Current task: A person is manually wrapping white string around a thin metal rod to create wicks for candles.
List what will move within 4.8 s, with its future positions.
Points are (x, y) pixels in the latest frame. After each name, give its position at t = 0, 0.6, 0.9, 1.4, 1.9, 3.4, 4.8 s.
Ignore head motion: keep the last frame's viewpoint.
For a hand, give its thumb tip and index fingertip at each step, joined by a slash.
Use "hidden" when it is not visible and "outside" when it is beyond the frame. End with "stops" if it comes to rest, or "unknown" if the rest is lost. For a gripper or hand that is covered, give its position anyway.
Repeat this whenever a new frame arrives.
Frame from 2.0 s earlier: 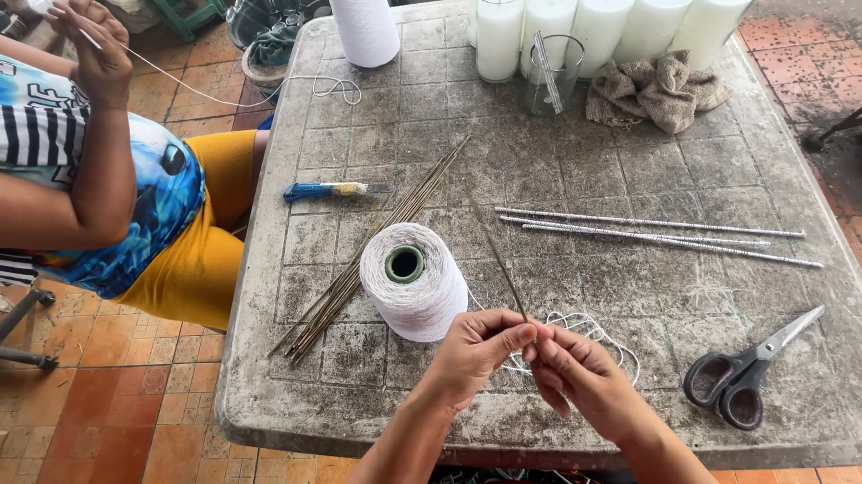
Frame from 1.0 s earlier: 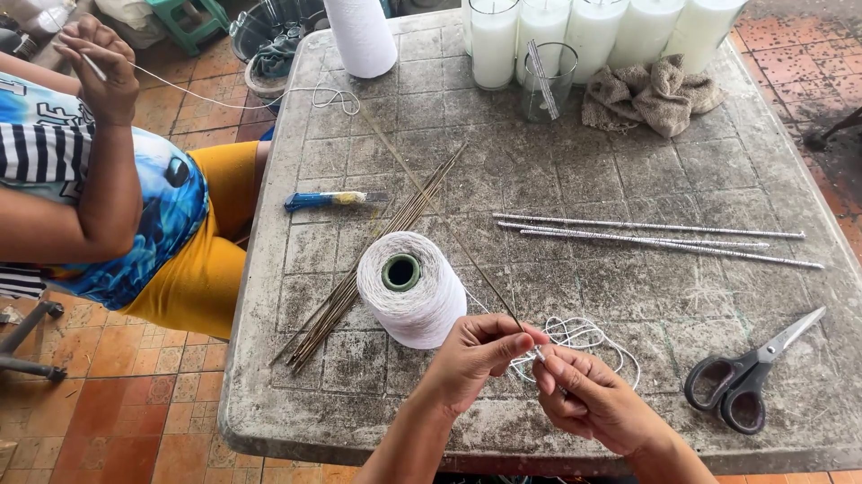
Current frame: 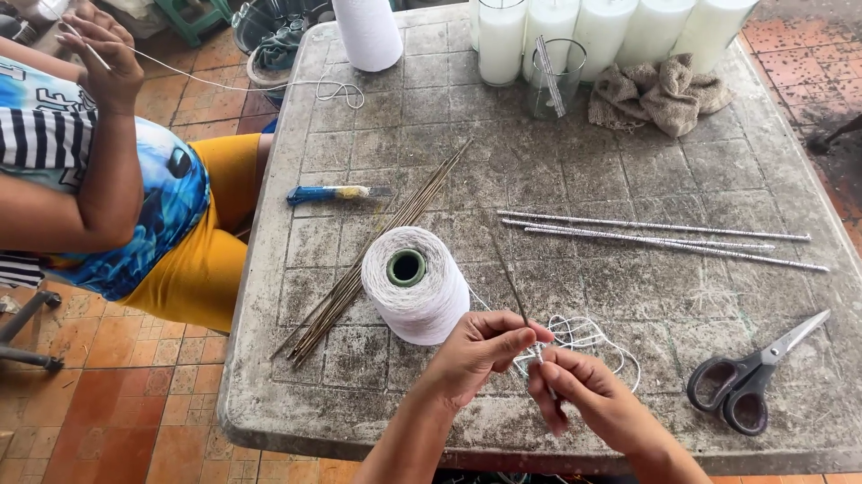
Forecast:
thin metal rod: (506, 269) (434, 207) (458, 208) (459, 185) (462, 219) (322, 344) (466, 191)
loose white string: (576, 339) (558, 338) (558, 339) (569, 335) (565, 338) (576, 355) (562, 341)
left hand: (533, 334)/(539, 339) (528, 329)/(533, 325) (526, 330)/(532, 322) (537, 334)/(548, 331) (535, 330)/(540, 320) (494, 339)/(499, 336) (545, 342)/(551, 335)
right hand: (545, 369)/(537, 393) (541, 346)/(547, 330) (547, 341)/(531, 355) (547, 337)/(533, 358) (538, 347)/(531, 332) (494, 405)/(479, 376) (554, 359)/(543, 355)

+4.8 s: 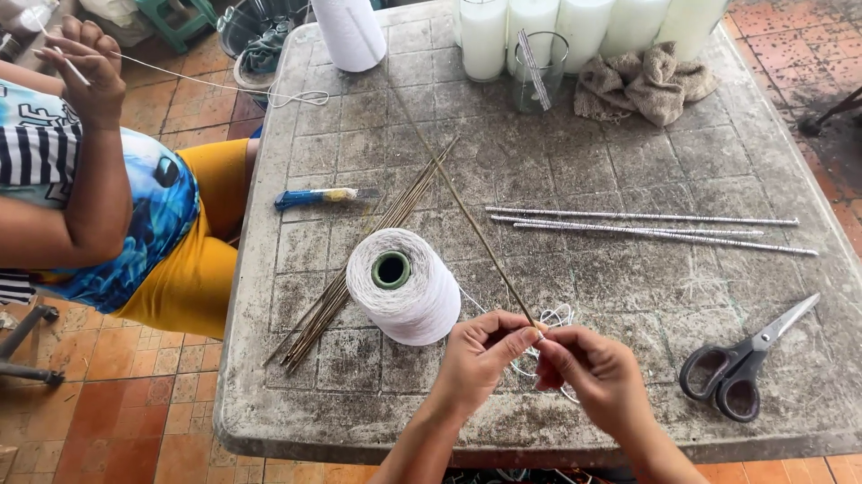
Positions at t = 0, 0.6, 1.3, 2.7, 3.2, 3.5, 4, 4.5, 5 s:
thin metal rod: (451, 188) (462, 191) (438, 217) (418, 205) (413, 221) (422, 191) (416, 225) (419, 196) (455, 268)
loose white string: (552, 336) (556, 334) (559, 333) (524, 345) (528, 349) (525, 349) (534, 348) (529, 349) (527, 344)
left hand: (534, 338)/(540, 331) (535, 351)/(522, 355) (531, 347)/(542, 348) (519, 327)/(522, 315) (521, 329)/(523, 326) (518, 322)/(517, 330) (512, 318)/(543, 294) (532, 338)/(542, 322) (519, 330)/(530, 321)
right hand: (545, 355)/(534, 350) (544, 364)/(518, 398) (546, 360)/(537, 392) (536, 344)/(524, 347) (540, 342)/(546, 313) (542, 338)/(538, 339) (547, 337)/(546, 343) (544, 335)/(526, 348) (541, 341)/(528, 355)

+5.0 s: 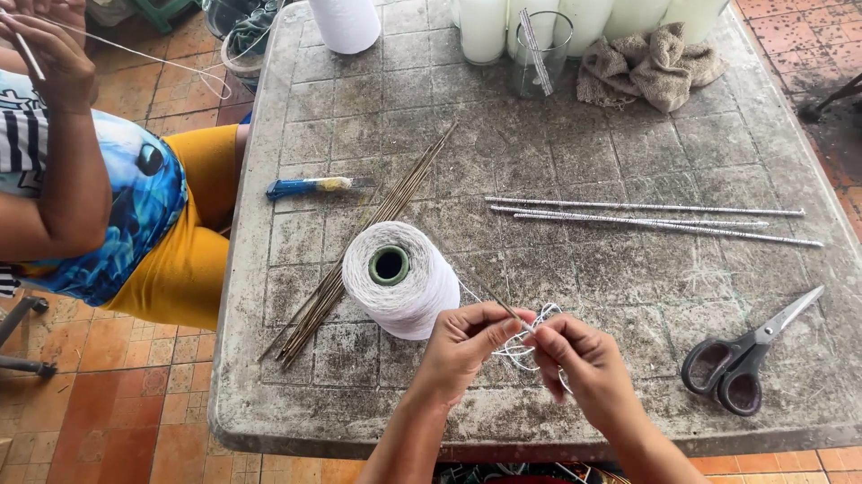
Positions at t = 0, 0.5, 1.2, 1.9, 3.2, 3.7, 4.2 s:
thin metal rod: (451, 262) (420, 191) (434, 211) (449, 247) (434, 222) (408, 236) (447, 212)
loose white string: (525, 342) (539, 329) (545, 327) (544, 333) (549, 352) (528, 353) (522, 355)
left hand: (518, 328)/(529, 317) (520, 338)/(535, 332) (517, 324)/(501, 337) (515, 339)/(535, 338) (508, 344)/(530, 336) (527, 338)/(530, 338) (523, 337)/(527, 327)
right hand: (540, 338)/(526, 352) (539, 345)/(520, 361) (537, 351)/(541, 384) (548, 363)/(560, 401) (543, 369)/(558, 407) (534, 343)/(532, 330) (544, 337)/(537, 350)

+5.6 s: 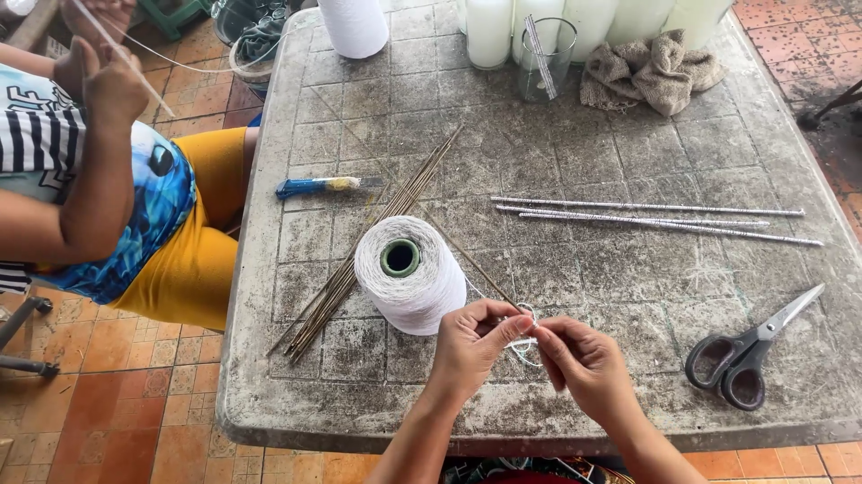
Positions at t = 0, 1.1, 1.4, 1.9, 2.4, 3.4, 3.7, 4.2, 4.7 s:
thin metal rod: (431, 219) (418, 224) (420, 218) (455, 203) (447, 219) (416, 222) (450, 235) (403, 231) (427, 214)
left hand: (529, 326)/(527, 318) (531, 330)/(535, 319) (522, 323)/(528, 317) (523, 328)/(542, 326) (518, 322)/(524, 314) (536, 320)/(535, 321) (528, 329)/(531, 321) (521, 324)/(525, 322) (518, 325)/(522, 317)
right hand: (538, 336)/(523, 337) (550, 339)/(551, 337) (541, 337)/(539, 340) (534, 340)/(529, 364) (541, 337)/(539, 366) (538, 332)/(546, 324) (541, 340)/(534, 351) (530, 338)/(530, 331) (533, 337)/(513, 328)

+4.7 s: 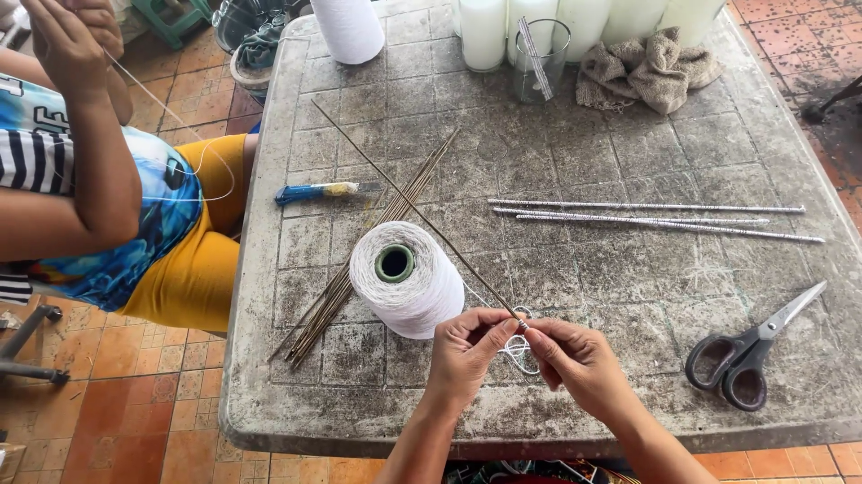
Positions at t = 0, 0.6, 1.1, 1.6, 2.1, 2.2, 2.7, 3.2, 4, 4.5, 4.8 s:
thin metal rod: (422, 218) (434, 274) (411, 264) (408, 262) (407, 261) (402, 259) (458, 223) (423, 228) (431, 241) (431, 238) (447, 285)
loose white string: (517, 350) (538, 357) (545, 356) (542, 355) (545, 359) (542, 358) (529, 359) (523, 355) (524, 353) (525, 356) (528, 364)
left hand: (514, 327)/(518, 319) (538, 338)/(541, 337) (534, 342)/(542, 331) (517, 324)/(531, 300) (537, 335)/(545, 316) (538, 334)/(547, 320) (532, 334)/(537, 323) (532, 334)/(527, 336) (526, 335)/(536, 331) (526, 337)/(539, 334) (532, 328)/(532, 322)
right hand: (530, 339)/(510, 331) (539, 337)/(539, 317) (549, 330)/(552, 322) (555, 332)/(549, 317) (553, 336)/(558, 311) (547, 344)/(571, 311) (549, 346)/(535, 352) (538, 341)/(522, 362) (548, 347)/(540, 381) (550, 350)/(547, 388) (525, 356)/(529, 332)

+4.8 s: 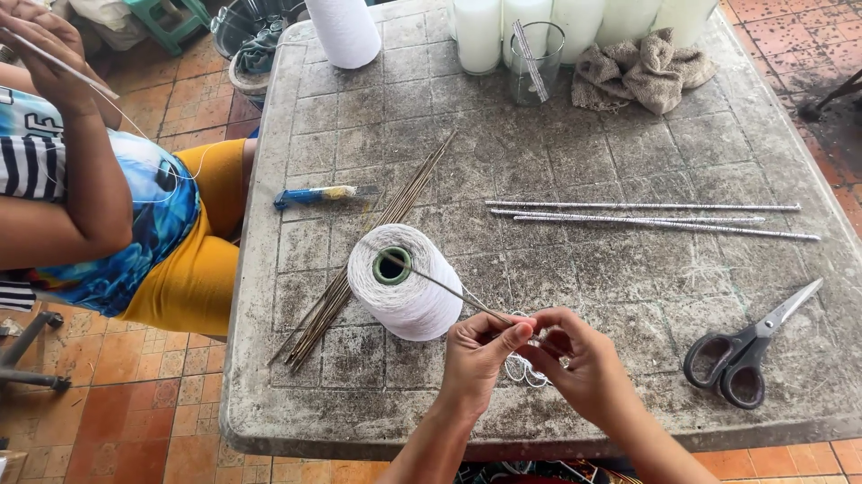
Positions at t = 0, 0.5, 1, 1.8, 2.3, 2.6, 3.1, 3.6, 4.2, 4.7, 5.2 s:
thin metal rod: (444, 288) (395, 258) (401, 247) (393, 259) (390, 262) (392, 258) (407, 230) (413, 227) (396, 233) (401, 234) (452, 269)
left hand: (529, 331)/(529, 324) (518, 335)/(526, 325) (513, 324)/(511, 324) (517, 334)/(520, 329) (516, 334)/(519, 328) (514, 329)/(515, 326) (510, 328)/(511, 327) (511, 327)/(510, 322) (508, 327)/(507, 323) (506, 327)/(507, 320) (521, 325)/(517, 335)
right hand: (523, 358)/(526, 334) (535, 347)/(531, 343) (523, 340)/(530, 336) (531, 337)/(515, 341) (529, 339)/(513, 337) (526, 345)/(536, 336) (522, 355)/(518, 328) (529, 336)/(509, 349) (520, 334)/(512, 339) (526, 338)/(516, 360) (529, 341)/(532, 333)

